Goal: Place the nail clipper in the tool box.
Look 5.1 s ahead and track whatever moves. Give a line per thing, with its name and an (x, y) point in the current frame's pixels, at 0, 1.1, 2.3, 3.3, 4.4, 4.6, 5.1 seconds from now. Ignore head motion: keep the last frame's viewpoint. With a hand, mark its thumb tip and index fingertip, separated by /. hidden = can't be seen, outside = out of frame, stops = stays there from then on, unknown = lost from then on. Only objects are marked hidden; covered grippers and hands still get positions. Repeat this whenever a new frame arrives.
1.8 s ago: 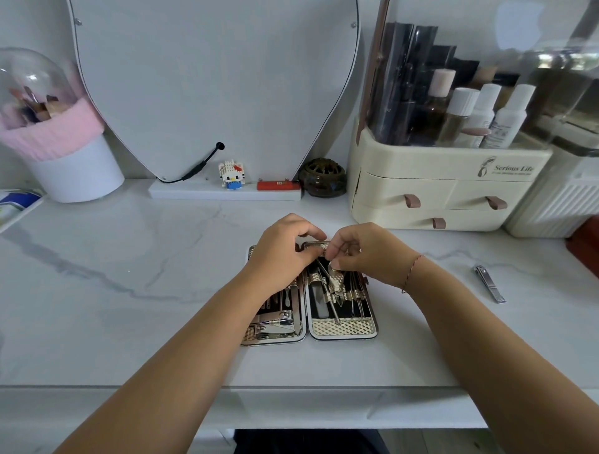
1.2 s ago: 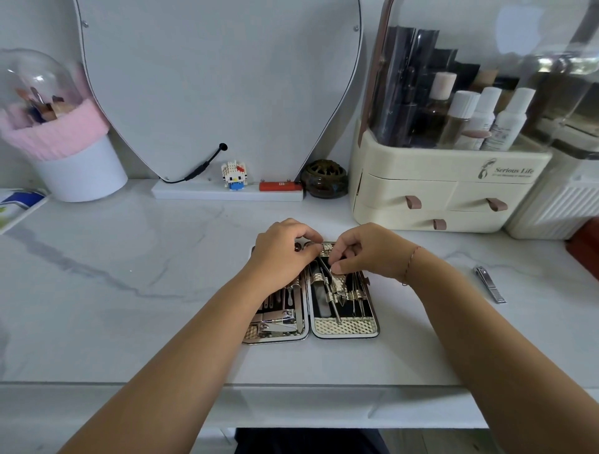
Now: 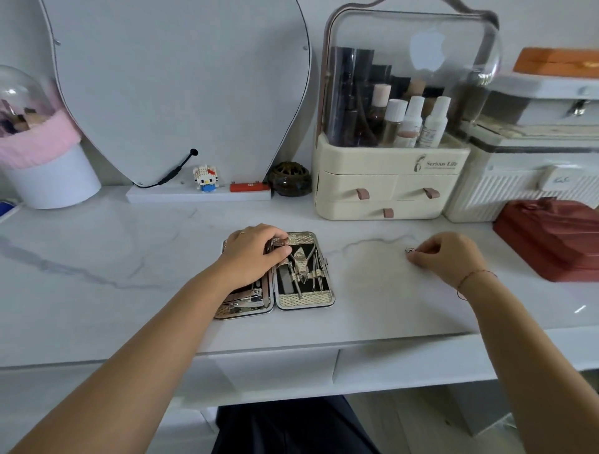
silver nail clipper: (415, 253) (290, 209) (319, 228) (300, 233) (287, 235) (289, 236) (291, 240)
left hand: (290, 244)/(289, 235) (276, 214)/(283, 217) (278, 222)/(280, 221) (278, 224)/(279, 236) (273, 218)/(279, 226) (268, 213)/(277, 221) (214, 242)/(220, 239)
right hand: (408, 254)/(416, 257) (299, 212)/(308, 213) (343, 211)/(346, 214) (316, 218)/(315, 219) (290, 238)/(292, 234) (295, 229)/(294, 229) (331, 255)/(327, 247)

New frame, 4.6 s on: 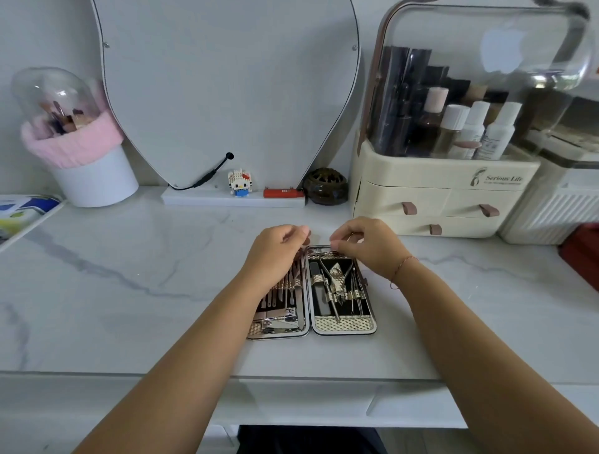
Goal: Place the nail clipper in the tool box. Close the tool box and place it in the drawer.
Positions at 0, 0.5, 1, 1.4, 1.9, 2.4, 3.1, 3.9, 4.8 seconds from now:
gold manicure tool case: (309, 292) (308, 291) (317, 285) (330, 285) (320, 279) (319, 288) (322, 302) stops
white vanity drawer: (515, 405) (515, 405) (515, 405) (515, 405) (515, 405) (515, 405) (597, 410) outside outside
left hand: (305, 224)/(313, 233) (249, 254)/(255, 250) (261, 227)/(277, 235) (350, 308)/(336, 259) (333, 302)/(323, 257) (339, 310)/(324, 268) (419, 391)/(403, 335) outside outside
right hand: (332, 242)/(331, 242) (372, 275)/(367, 264) (373, 273)/(365, 266) (345, 275)/(336, 296) (320, 283)/(320, 291) (371, 314)/(371, 304) (514, 414)/(493, 408) outside outside

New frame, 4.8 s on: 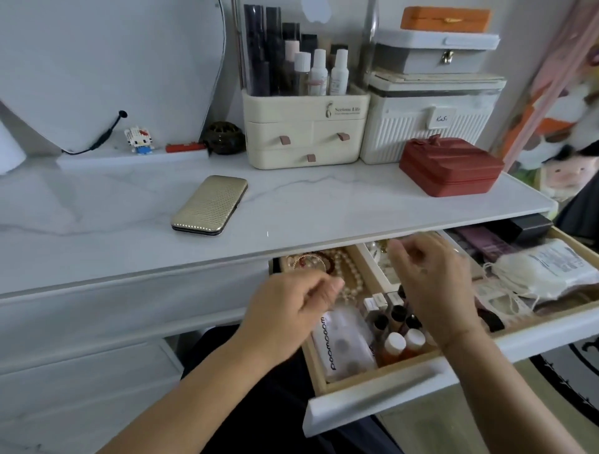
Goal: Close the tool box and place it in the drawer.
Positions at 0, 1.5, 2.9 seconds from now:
gold manicure tool case: (211, 204) (444, 242) (421, 250)
left hand: (341, 280)/(334, 295) (429, 256)/(399, 238) (410, 347)/(392, 248)
right hand: (391, 238)/(392, 260) (478, 237)/(471, 237) (441, 335)/(451, 242)

